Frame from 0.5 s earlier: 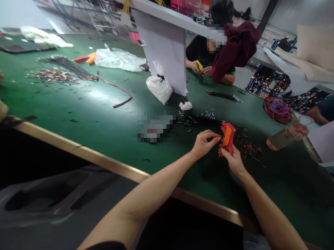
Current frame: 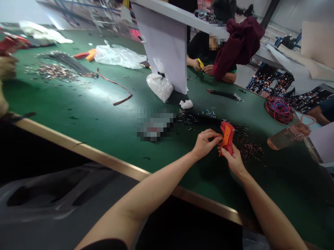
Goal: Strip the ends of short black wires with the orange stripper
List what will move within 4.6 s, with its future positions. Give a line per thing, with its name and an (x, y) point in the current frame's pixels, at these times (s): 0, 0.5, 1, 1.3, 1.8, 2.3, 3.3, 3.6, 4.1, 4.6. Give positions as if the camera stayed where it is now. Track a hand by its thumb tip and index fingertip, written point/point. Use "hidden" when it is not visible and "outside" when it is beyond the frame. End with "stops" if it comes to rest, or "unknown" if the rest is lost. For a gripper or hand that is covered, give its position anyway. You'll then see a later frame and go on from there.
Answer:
orange wire stripper: (226, 140) (228, 140) (228, 140) (229, 141) (234, 140) (231, 143) (228, 145) (227, 145) stops
short black wire: (222, 138) (224, 139) (224, 139) (224, 140) (221, 135) (216, 128) stops
left hand: (221, 137)/(222, 137) (222, 139)/(223, 139) (223, 140)/(223, 140) (223, 141)/(224, 141) (220, 137)/(221, 136) (216, 129)/(216, 129) (217, 132)/(217, 133) stops
right hand: (221, 148)/(220, 145) (220, 149)/(221, 149) (221, 146)/(221, 150) (221, 146)/(223, 151) (226, 144)/(226, 149) (227, 152)/(222, 149) (224, 155)/(219, 151) (222, 155)/(219, 152) (222, 154)/(220, 154) (219, 152)/(221, 159)

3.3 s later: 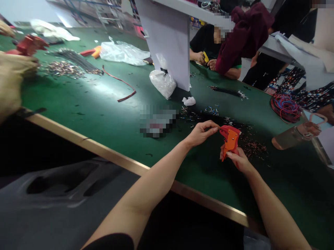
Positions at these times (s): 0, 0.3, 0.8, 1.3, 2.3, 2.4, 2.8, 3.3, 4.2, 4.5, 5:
orange wire stripper: (231, 143) (230, 144) (230, 144) (228, 143) (221, 150) (221, 151) (221, 151) (221, 151) (229, 136) (228, 134) (226, 136)
short black wire: (219, 128) (219, 128) (219, 128) (218, 127) (216, 123) (217, 124) (222, 131) (216, 124) (213, 122) (217, 125) (221, 131)
left hand: (219, 129)/(220, 131) (220, 130)/(219, 131) (221, 130)/(219, 131) (218, 129)/(217, 130) (217, 124)/(214, 126) (218, 125)/(216, 127) (223, 131)/(220, 133) (217, 125)/(215, 126) (215, 122)/(213, 124) (217, 125)/(216, 127) (222, 131)/(221, 132)
right hand: (226, 153)/(222, 149) (225, 153)/(221, 151) (225, 153)/(222, 153) (221, 150)/(223, 157) (221, 155)/(223, 146) (223, 148)/(224, 141) (227, 133)/(225, 136) (237, 143)/(237, 139) (225, 144)/(223, 141) (221, 142)/(219, 139) (219, 144)/(218, 141)

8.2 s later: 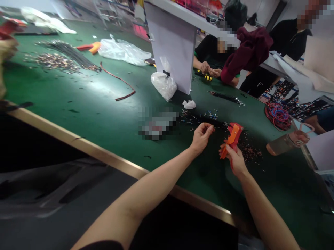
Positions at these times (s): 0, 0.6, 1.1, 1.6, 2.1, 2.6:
orange wire stripper: (233, 140) (223, 162) stops
short black wire: (213, 127) (220, 134) (231, 152) (235, 160) (241, 173) (233, 153)
left hand: (215, 126)/(211, 129) (221, 134)/(218, 137) (229, 151)/(227, 154) (235, 161)/(233, 163) (239, 168)/(238, 172) (233, 153)/(231, 154)
right hand: (225, 146)/(224, 143) (227, 156)/(228, 147) (233, 153)/(230, 156) (238, 161)/(233, 161) (248, 158)/(243, 157) (253, 156)/(250, 155)

